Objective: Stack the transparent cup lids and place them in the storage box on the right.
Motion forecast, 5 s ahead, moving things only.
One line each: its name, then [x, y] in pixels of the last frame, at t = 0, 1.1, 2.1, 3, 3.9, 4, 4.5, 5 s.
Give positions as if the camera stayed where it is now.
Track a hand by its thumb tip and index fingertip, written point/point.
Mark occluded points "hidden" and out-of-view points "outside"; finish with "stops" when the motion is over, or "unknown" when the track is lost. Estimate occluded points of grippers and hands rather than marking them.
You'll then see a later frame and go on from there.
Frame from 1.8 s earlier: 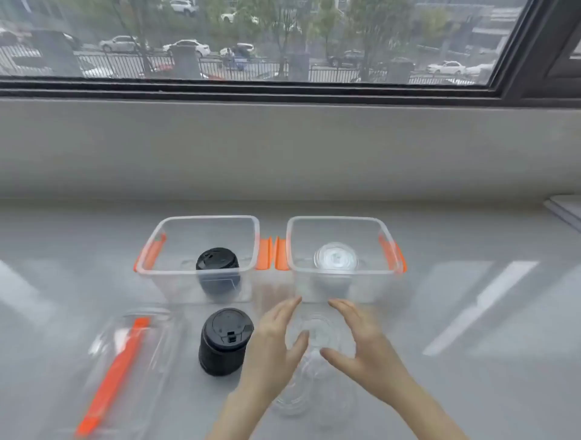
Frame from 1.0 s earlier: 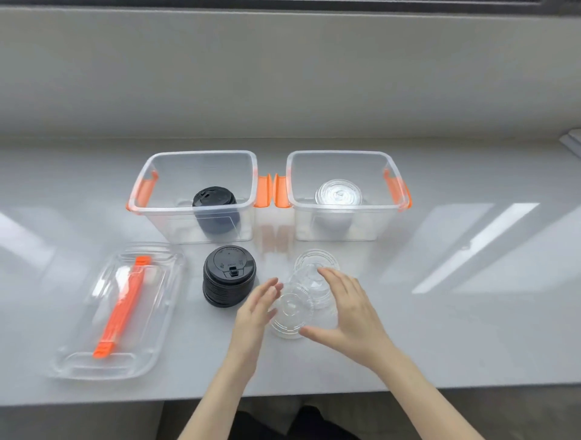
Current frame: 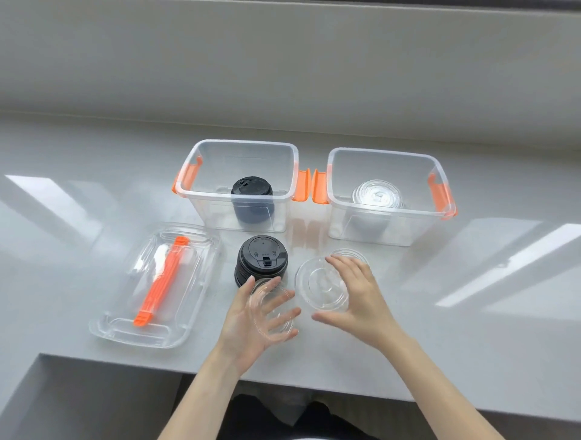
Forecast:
stack of transparent cup lids: [272, 310] [296, 307] [310, 291] [338, 272] [396, 158] [394, 168] [382, 189] [380, 189]
left hand: [255, 276]/[286, 279] [286, 275]/[305, 278] [295, 262]/[321, 269] [315, 244]/[346, 251] [383, 139]/[396, 151] [376, 152]/[376, 157] [366, 188]/[361, 178] [367, 170]/[361, 160]
right hand: [312, 313]/[325, 256] [332, 300]/[349, 249] [338, 295]/[355, 240] [336, 303]/[343, 233] [412, 163]/[405, 161] [410, 170]/[405, 170] [401, 189]/[401, 195] [397, 167]/[401, 162]

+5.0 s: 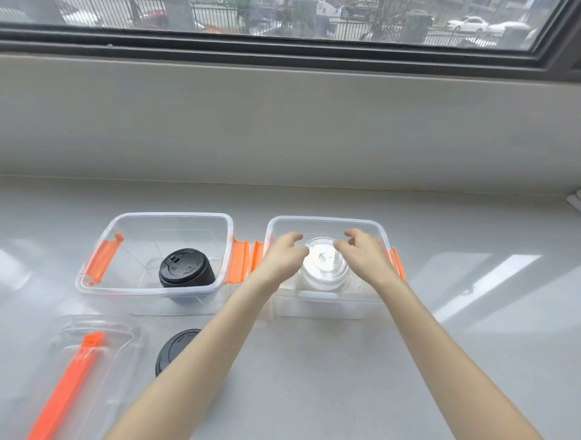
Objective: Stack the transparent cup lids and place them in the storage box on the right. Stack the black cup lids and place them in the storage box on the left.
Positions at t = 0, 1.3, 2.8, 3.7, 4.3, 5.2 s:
stack of black cup lids: [178, 350] [184, 371] [174, 250] [180, 259] stops
left hand: [305, 247]/[301, 231] [167, 356]/[171, 368] [161, 236]/[161, 248] [171, 241]/[174, 253] [165, 239]/[174, 255] [271, 244]/[282, 241]
right hand: [338, 240]/[344, 229] [192, 355]/[189, 366] [183, 231]/[190, 249] [188, 240]/[199, 253] [189, 235]/[201, 250] [314, 230]/[303, 228]

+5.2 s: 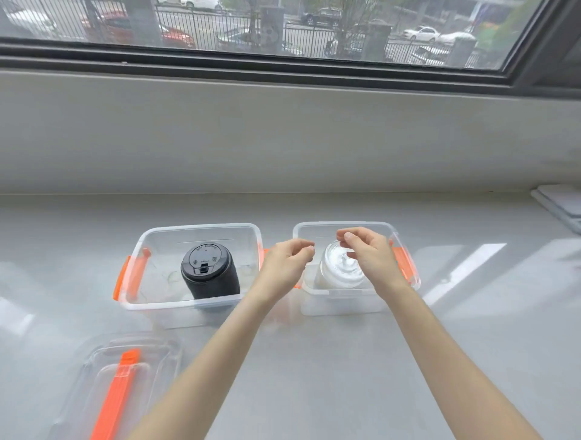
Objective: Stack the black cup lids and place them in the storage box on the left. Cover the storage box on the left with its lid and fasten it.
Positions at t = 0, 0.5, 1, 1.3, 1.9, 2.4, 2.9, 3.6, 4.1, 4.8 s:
clear box lid with orange handle: [115, 396] [115, 396] [115, 396] [115, 396] [115, 396] [115, 396] [115, 396] [115, 396] [106, 429] [69, 425]
left hand: [312, 249]/[318, 246] [337, 243]/[333, 247] [343, 246]/[335, 254] [351, 253]/[340, 262] [341, 247]/[334, 255] [342, 244]/[332, 251] [335, 239]/[321, 235] [71, 374]/[75, 360] [41, 410]/[53, 391] outside
right hand: [347, 234]/[336, 233] [362, 251]/[361, 258] [359, 253]/[361, 261] [357, 264]/[355, 268] [350, 252]/[354, 247] [358, 253]/[357, 259] [353, 237]/[354, 228] [182, 353]/[178, 353] [171, 401]/[178, 369] [156, 368]/[158, 333]

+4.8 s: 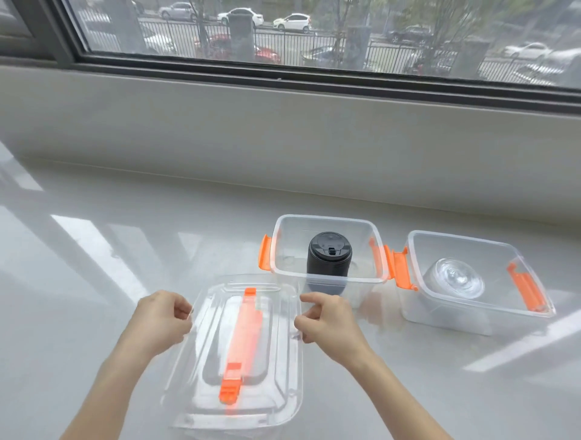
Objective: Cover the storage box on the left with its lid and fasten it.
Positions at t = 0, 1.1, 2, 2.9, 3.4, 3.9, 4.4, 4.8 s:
clear box lid with orange handle: [239, 349] [355, 210] [333, 243] [321, 243] stops
left hand: [182, 324]/[191, 316] [311, 213]/[309, 202] [278, 232]/[284, 228] [274, 229]/[256, 231] [272, 229]/[270, 233] [272, 227]/[275, 226] [272, 226]/[272, 229] [273, 230]/[273, 237]
right hand: [303, 324]/[298, 298] [392, 173]/[396, 154] [323, 278]/[309, 263] [366, 244]/[374, 229] [364, 246]/[379, 244] [366, 245]/[377, 238] [372, 245]/[365, 241] [372, 243]/[368, 236]

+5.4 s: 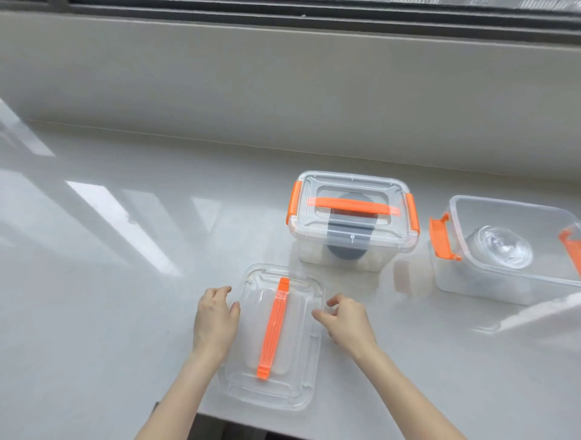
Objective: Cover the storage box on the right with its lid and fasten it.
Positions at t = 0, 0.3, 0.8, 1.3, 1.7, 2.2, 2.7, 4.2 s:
clear box lid with orange handle: [273, 331] [271, 331] [298, 290] [477, 240] outside [532, 232] [518, 236] [505, 234]
left hand: [232, 305]/[227, 288] [224, 313]/[227, 308] [239, 269]/[244, 272] [416, 215]/[421, 228] [474, 160]/[468, 179] [482, 217]/[481, 209] [470, 220]/[459, 204] [456, 220]/[456, 194]
right hand: [315, 312]/[326, 307] [321, 318]/[319, 306] [358, 286]/[366, 266] outside outside [535, 285]/[535, 268] [521, 281]/[518, 266] outside

